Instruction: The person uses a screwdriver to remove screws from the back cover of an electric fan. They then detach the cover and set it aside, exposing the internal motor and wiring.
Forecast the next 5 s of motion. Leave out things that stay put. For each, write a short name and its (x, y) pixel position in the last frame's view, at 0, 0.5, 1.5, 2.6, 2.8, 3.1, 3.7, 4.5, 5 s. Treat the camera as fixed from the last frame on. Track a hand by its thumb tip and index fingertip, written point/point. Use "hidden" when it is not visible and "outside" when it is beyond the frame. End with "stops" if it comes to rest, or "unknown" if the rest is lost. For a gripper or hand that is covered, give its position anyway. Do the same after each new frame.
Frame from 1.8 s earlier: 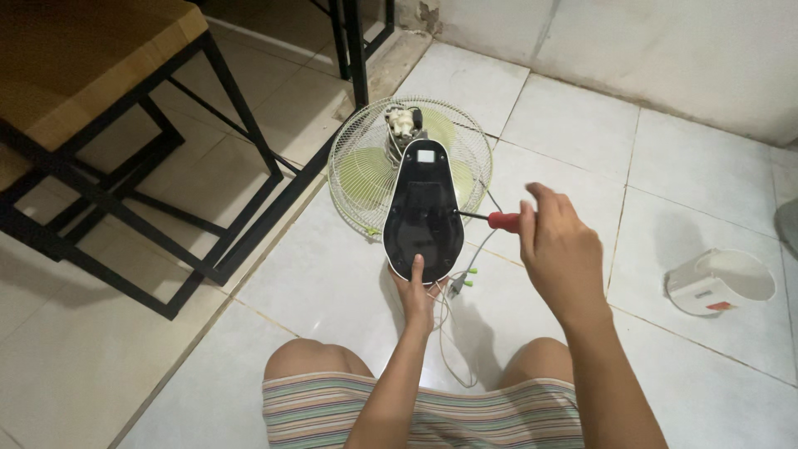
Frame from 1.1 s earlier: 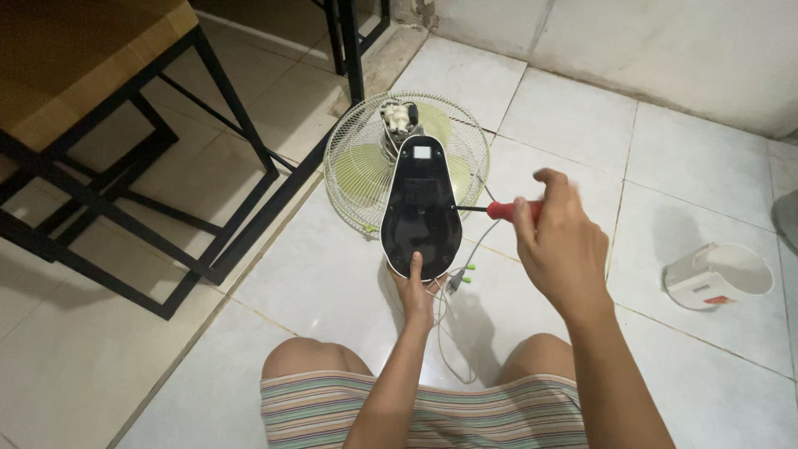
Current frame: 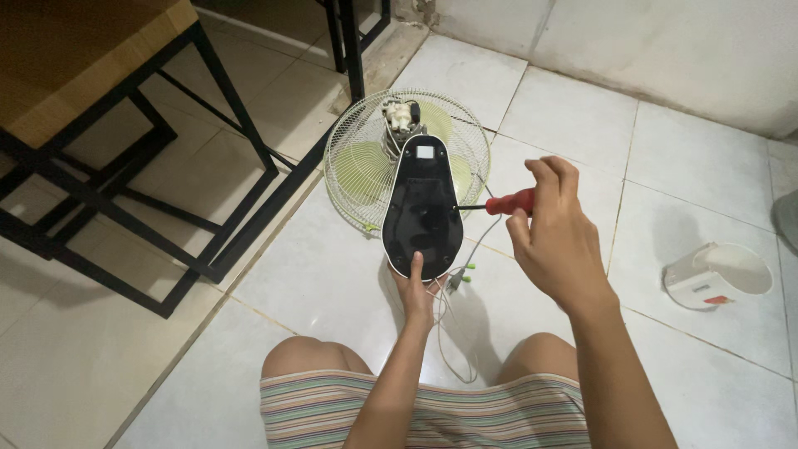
right hand: (519, 210)/(529, 170) (527, 206)/(539, 181) (532, 196)/(544, 196) (536, 197)/(553, 196) (521, 209)/(531, 172) (529, 199)/(547, 209) (524, 198)/(544, 197) (522, 208)/(541, 184) (519, 198)/(543, 206)

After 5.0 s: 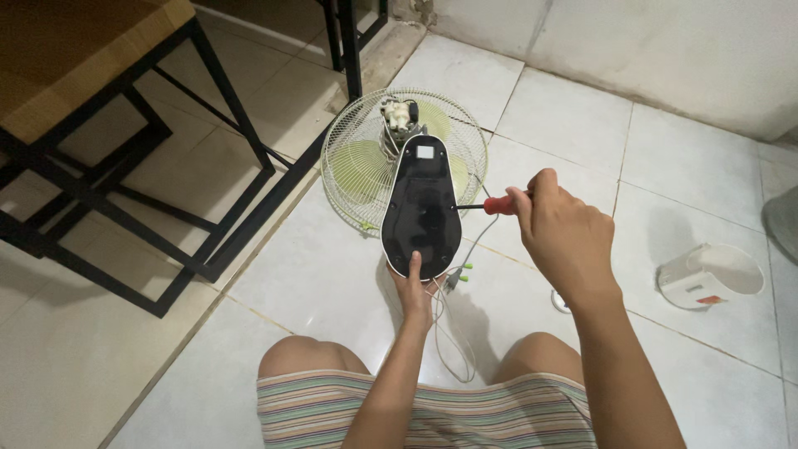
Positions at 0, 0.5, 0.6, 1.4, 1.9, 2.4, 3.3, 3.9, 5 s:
red-handled screwdriver: (499, 205) (488, 206) (497, 205) (497, 207) (497, 212) (487, 213) (484, 221) (485, 222) (499, 275)
left hand: (417, 253)/(396, 249) (418, 254)/(397, 248) (417, 254)/(396, 249) (418, 254)/(394, 250) (417, 253)/(394, 251) (416, 254)/(394, 250) (413, 256)/(391, 252) (413, 255)/(392, 252) (412, 224)/(384, 198)
right hand: (517, 198)/(541, 205) (498, 203)/(509, 194) (509, 194)/(523, 198) (507, 202)/(527, 199) (505, 211)/(525, 198) (499, 227)/(504, 214) (486, 228)/(504, 230) (490, 227)/(505, 230) (497, 298)/(504, 278)

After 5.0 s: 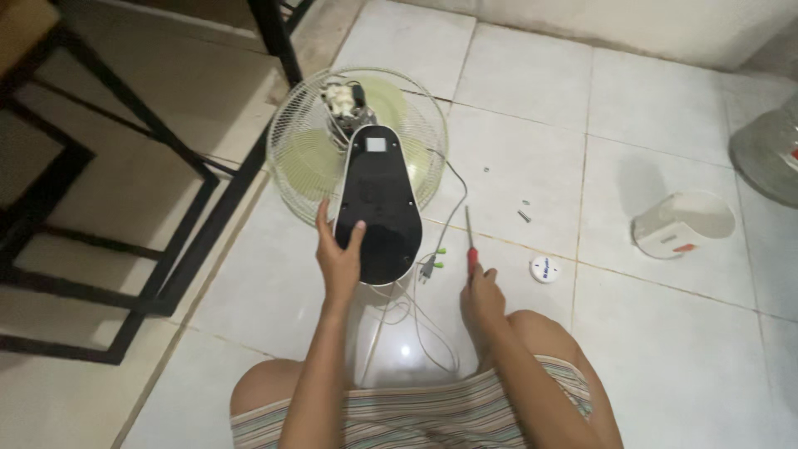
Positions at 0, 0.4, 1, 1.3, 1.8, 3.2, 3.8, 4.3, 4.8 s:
round white cap with blue logo: (544, 269) (553, 267) (580, 267) (570, 270) (554, 275) stops
small silver screw: hidden hidden (531, 256) (531, 256) (517, 259) (353, 221) stops
left hand: (362, 224)/(325, 199) (364, 221)/(343, 202) (373, 220)/(353, 204) stops
right hand: (471, 282)/(477, 258) (511, 264)/(522, 251) (565, 268)/(588, 258) (544, 272)/(547, 258) (521, 262)/(518, 259) (361, 218)/(353, 211) (360, 220)/(356, 213) (356, 218)/(363, 219) (356, 213)/(363, 217)

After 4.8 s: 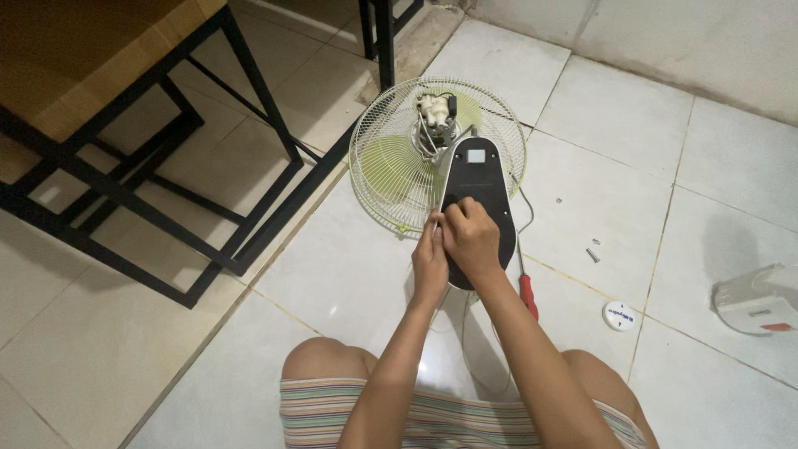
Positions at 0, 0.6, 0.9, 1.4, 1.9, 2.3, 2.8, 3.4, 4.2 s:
red-handled screwdriver: (526, 282) (526, 282) (526, 282) (526, 282) (521, 282) (566, 264) (530, 249) (505, 250) (500, 246)
right hand: (444, 214)/(451, 218) (452, 221)/(454, 211) (449, 221)/(447, 215) (449, 218)/(450, 217) (517, 308)/(541, 298) (584, 271)/(592, 266) (563, 274)/(592, 249) (519, 277)/(542, 255) (515, 274)/(537, 251)

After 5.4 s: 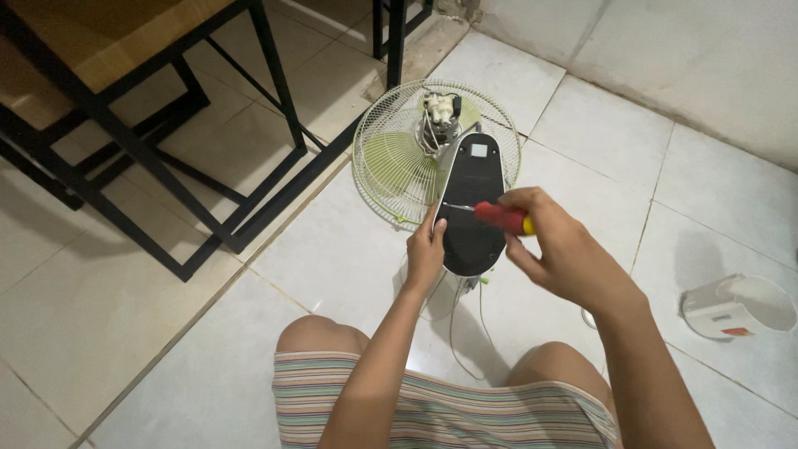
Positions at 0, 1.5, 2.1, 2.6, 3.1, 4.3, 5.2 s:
right hand: (505, 242)/(510, 206) (521, 211)/(530, 194) (516, 208)/(526, 190) (524, 223)/(523, 189) (528, 239)/(529, 199) (517, 215)/(528, 196) (515, 221)/(523, 187)

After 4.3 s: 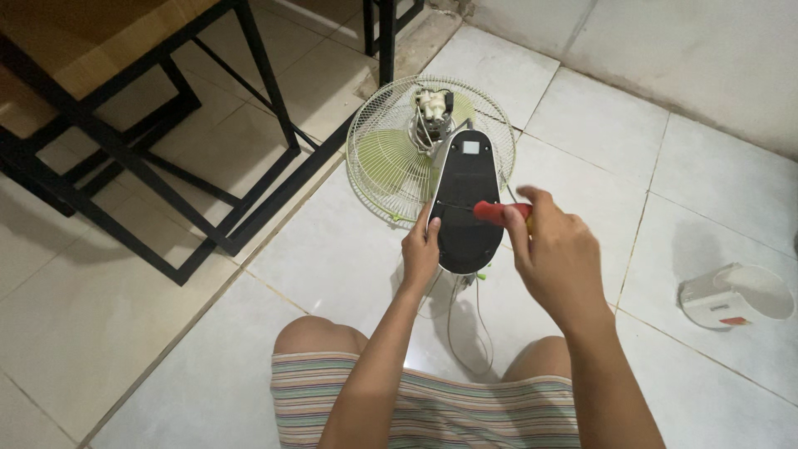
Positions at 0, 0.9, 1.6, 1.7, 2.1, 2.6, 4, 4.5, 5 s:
right hand: (509, 212)/(520, 192) (507, 218)/(514, 183) (512, 213)/(528, 208) (503, 222)/(530, 194) (503, 214)/(517, 205) (502, 221)/(521, 211) (507, 219)/(524, 211) (501, 227)/(509, 206) (511, 225)/(512, 202)

